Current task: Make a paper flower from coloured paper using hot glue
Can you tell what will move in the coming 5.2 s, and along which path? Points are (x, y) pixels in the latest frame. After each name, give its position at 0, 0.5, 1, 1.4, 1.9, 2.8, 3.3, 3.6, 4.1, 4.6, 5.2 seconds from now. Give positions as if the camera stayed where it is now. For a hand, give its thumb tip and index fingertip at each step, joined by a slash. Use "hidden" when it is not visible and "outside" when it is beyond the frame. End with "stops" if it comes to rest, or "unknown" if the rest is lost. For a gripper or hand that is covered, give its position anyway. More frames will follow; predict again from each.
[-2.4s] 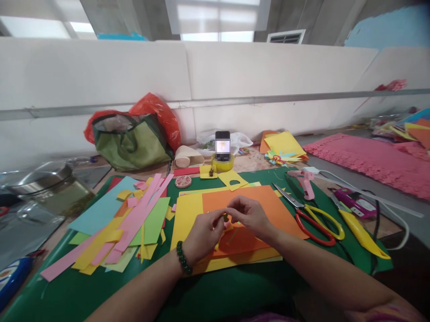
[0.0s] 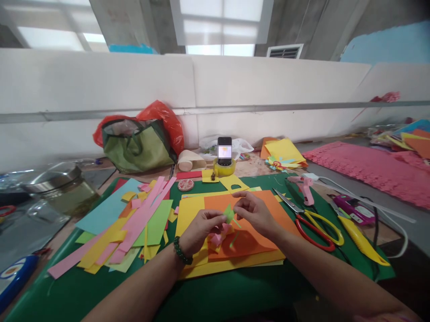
small green paper leaf: (229, 214) (228, 212) (223, 207) (215, 200) (220, 208) (226, 222) (226, 224) (226, 222) (221, 208) (229, 219) (226, 215)
scissors with red and yellow handles: (304, 218) (304, 218) (304, 218) (303, 216) (297, 223) (280, 244) (280, 246) (279, 246) (293, 224) (279, 244) (281, 245)
left hand: (232, 217)/(228, 226) (230, 215)/(227, 221) (225, 210)/(221, 214) (217, 204)/(211, 206) (222, 210)/(214, 217) (222, 226)/(229, 231) (221, 228)/(228, 234) (221, 226)/(229, 230) (222, 211)/(219, 220) (228, 221)/(234, 222) (227, 217)/(228, 223)
right hand: (232, 207)/(232, 197) (236, 204)/(236, 196) (271, 205)/(269, 202) (309, 225)/(307, 217) unknown

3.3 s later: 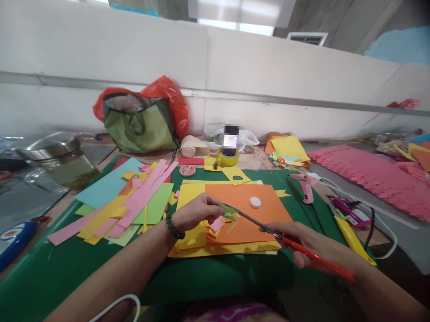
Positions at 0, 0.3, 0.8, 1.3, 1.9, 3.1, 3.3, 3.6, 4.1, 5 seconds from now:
small green paper leaf: (228, 211) (228, 209) (225, 195) (233, 207) (230, 203) (227, 196) (234, 207) (232, 215) (230, 208) (230, 209)
scissors with red and yellow handles: (280, 237) (279, 237) (296, 218) (279, 235) (281, 236) (265, 210) (261, 203) (248, 213) (260, 235) (263, 242)
left hand: (223, 215)/(229, 221) (223, 213)/(230, 218) (226, 198)/(222, 207) (232, 209)/(237, 210) (231, 205)/(231, 210) (231, 198)/(221, 198) (238, 207)/(229, 208) (246, 219)/(235, 222) (234, 202)/(229, 207) (235, 204)/(231, 210)
right hand: (281, 253)/(259, 232) (288, 258)/(257, 234) (286, 224)/(269, 205) (275, 246)/(256, 224) (280, 249)/(258, 227) (250, 210)/(249, 198) (242, 204)/(244, 190) (236, 214)/(233, 198) (257, 247)/(240, 224) (258, 254)/(242, 234)

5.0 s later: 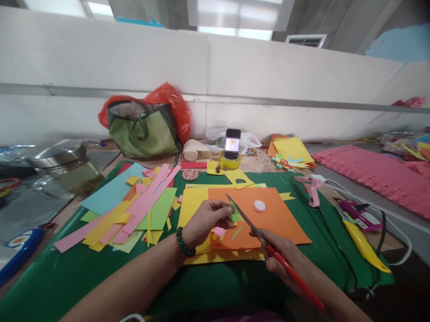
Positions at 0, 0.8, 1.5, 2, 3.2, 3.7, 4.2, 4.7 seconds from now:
small green paper leaf: (234, 214) (235, 213) (236, 215) (236, 219) (230, 212) (230, 212) (231, 201) (228, 199)
scissors with red and yellow handles: (269, 249) (270, 252) (272, 252) (282, 235) (289, 261) (284, 260) (307, 214) (312, 208)
left hand: (240, 209)/(235, 215) (241, 208)/(232, 211) (241, 209)/(233, 213) (242, 222)/(234, 218) (228, 217)/(223, 218) (229, 217)/(227, 218) (233, 202)/(229, 210) (232, 199)/(224, 208)
right hand: (265, 261)/(247, 239) (268, 266)/(248, 243) (267, 264)/(249, 244) (281, 243)/(260, 218) (285, 283)/(262, 244) (284, 278)/(258, 251) (302, 213)/(302, 208) (300, 205)/(303, 200)

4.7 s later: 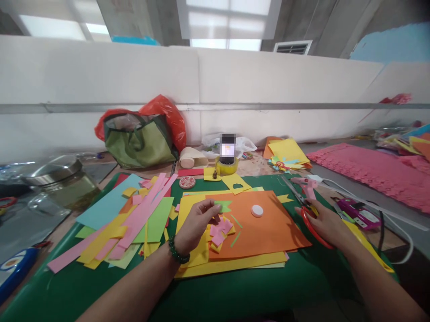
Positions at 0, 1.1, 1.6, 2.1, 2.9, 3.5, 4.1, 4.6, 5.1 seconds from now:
small green paper leaf: (223, 207) (223, 206) (222, 202) (220, 198) (237, 226) (229, 221) (234, 237) (231, 222) (226, 228)
scissors with red and yellow handles: (308, 209) (297, 209) (315, 212) (297, 216) stops
left hand: (226, 206)/(220, 216) (228, 209)/(218, 211) (226, 207)/(220, 207) (222, 204)/(217, 204) (244, 230)/(238, 234) (231, 216)/(225, 215) (235, 232)/(233, 204) (217, 209)/(221, 208) (215, 218)/(219, 218)
right hand: (297, 207)/(300, 201) (299, 213)/(294, 202) (310, 213)/(302, 199) (294, 220)/(292, 211) (242, 226)/(237, 210) (307, 229)/(302, 218) (238, 232)/(235, 211) (237, 218)/(236, 215) (232, 225)/(227, 216)

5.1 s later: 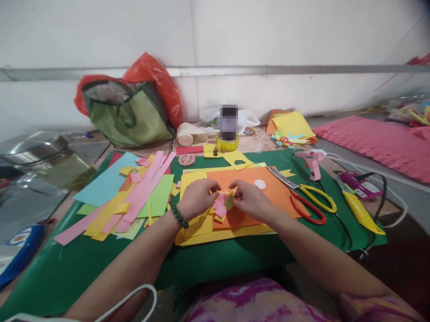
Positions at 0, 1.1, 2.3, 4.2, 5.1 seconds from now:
small green paper leaf: (228, 201) (223, 179) (222, 177) (224, 190) hidden
scissors with red and yellow handles: (298, 190) (299, 190) (265, 221) (324, 201) (324, 201)
left hand: (217, 193)/(221, 193) (224, 178)/(215, 179) (227, 180)/(219, 180) (227, 186)/(224, 190) unknown
right hand: (234, 199)/(229, 190) (305, 201)/(303, 192) (250, 248)/(251, 209) unknown

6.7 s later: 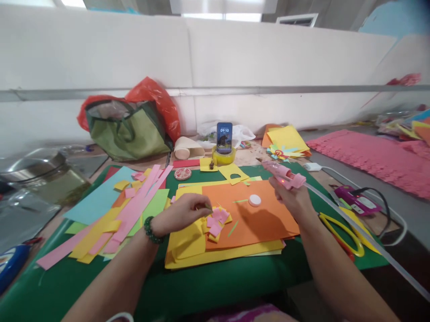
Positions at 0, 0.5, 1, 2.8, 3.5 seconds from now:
pink hot glue gun: (284, 174) (259, 203) (244, 222) hidden hidden
left hand: (213, 210)/(210, 216) (209, 229)/(211, 235) (204, 241)/(204, 250) stops
right hand: (268, 178)/(269, 184) (248, 212)/(234, 201) (237, 227)/(251, 234) unknown

